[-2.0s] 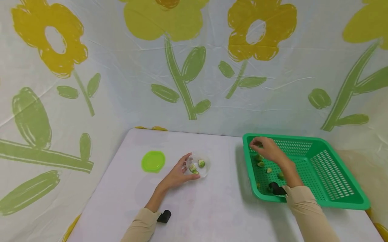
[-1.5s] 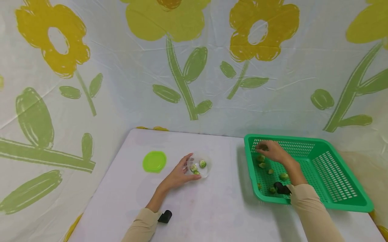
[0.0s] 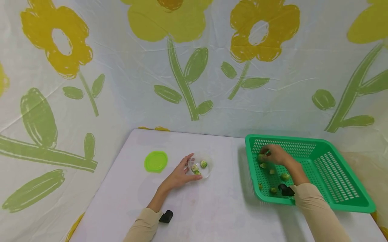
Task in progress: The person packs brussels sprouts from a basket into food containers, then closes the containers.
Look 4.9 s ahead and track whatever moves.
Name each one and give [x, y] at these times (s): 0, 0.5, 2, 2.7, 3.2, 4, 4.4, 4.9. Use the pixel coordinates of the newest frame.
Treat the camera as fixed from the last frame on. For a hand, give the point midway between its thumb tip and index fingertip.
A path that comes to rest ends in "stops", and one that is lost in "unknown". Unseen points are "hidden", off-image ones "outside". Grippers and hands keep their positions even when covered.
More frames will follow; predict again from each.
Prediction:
green brussels sprout: [261, 157] [264, 154] [248, 145] [231, 148] [220, 151] [203, 161] [202, 164] [202, 167]
right hand: [262, 157] [264, 155] [249, 146] [231, 150] [219, 153] [203, 162] [201, 166] [201, 169]

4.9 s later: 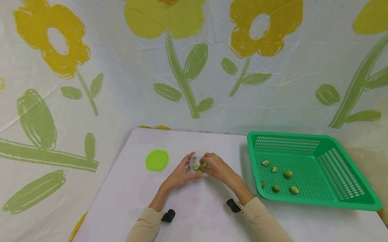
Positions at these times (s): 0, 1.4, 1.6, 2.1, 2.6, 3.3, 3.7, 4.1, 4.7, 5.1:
right hand: [202, 168] [204, 169] [206, 169] [216, 163] [230, 155] [252, 153] [265, 156] [273, 158] [282, 167] [284, 171]

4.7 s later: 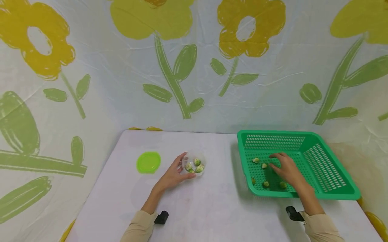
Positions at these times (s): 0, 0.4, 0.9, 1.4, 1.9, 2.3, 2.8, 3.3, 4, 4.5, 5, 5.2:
green brussels sprout: [277, 170] [277, 170] [277, 170] [278, 167] [273, 162] [268, 158] [258, 154] [246, 151] [224, 151] [212, 152] [203, 156] [200, 157]
right hand: [271, 163] [273, 167] [276, 171] [274, 170] [270, 165] [266, 161] [258, 156] [245, 152] [222, 153] [210, 154] [201, 157] [198, 158]

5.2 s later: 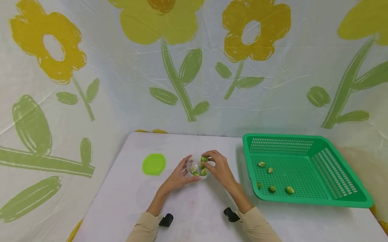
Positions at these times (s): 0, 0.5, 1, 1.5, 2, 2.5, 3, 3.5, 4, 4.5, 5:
green brussels sprout: [204, 159] [200, 162] [198, 164] stops
right hand: [202, 161] [198, 164] [196, 165] [196, 166] [196, 165] [199, 167] [210, 165] [226, 160] [247, 159] [260, 164] [261, 169]

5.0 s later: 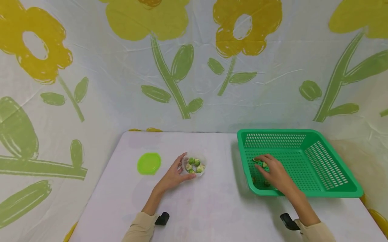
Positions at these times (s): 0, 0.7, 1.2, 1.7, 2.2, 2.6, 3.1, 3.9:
small dark green brussels sprout: [254, 180] [254, 180] [255, 178] [254, 178] [254, 176] [256, 169] [255, 161] [249, 153]
right hand: [256, 165] [254, 177] [255, 183] [254, 182] [253, 179] [256, 171] [257, 163] [249, 155]

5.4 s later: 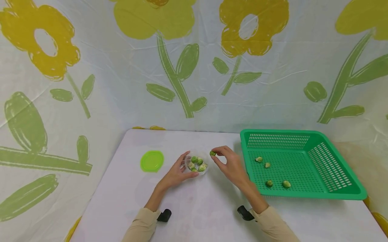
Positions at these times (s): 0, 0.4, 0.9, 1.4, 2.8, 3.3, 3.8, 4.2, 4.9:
small dark green brussels sprout: [213, 153] [205, 156] [199, 159] [196, 162] [195, 165] stops
right hand: [212, 156] [205, 158] [200, 161] [197, 164] [195, 167] [196, 165] [202, 164] [210, 159] [226, 150]

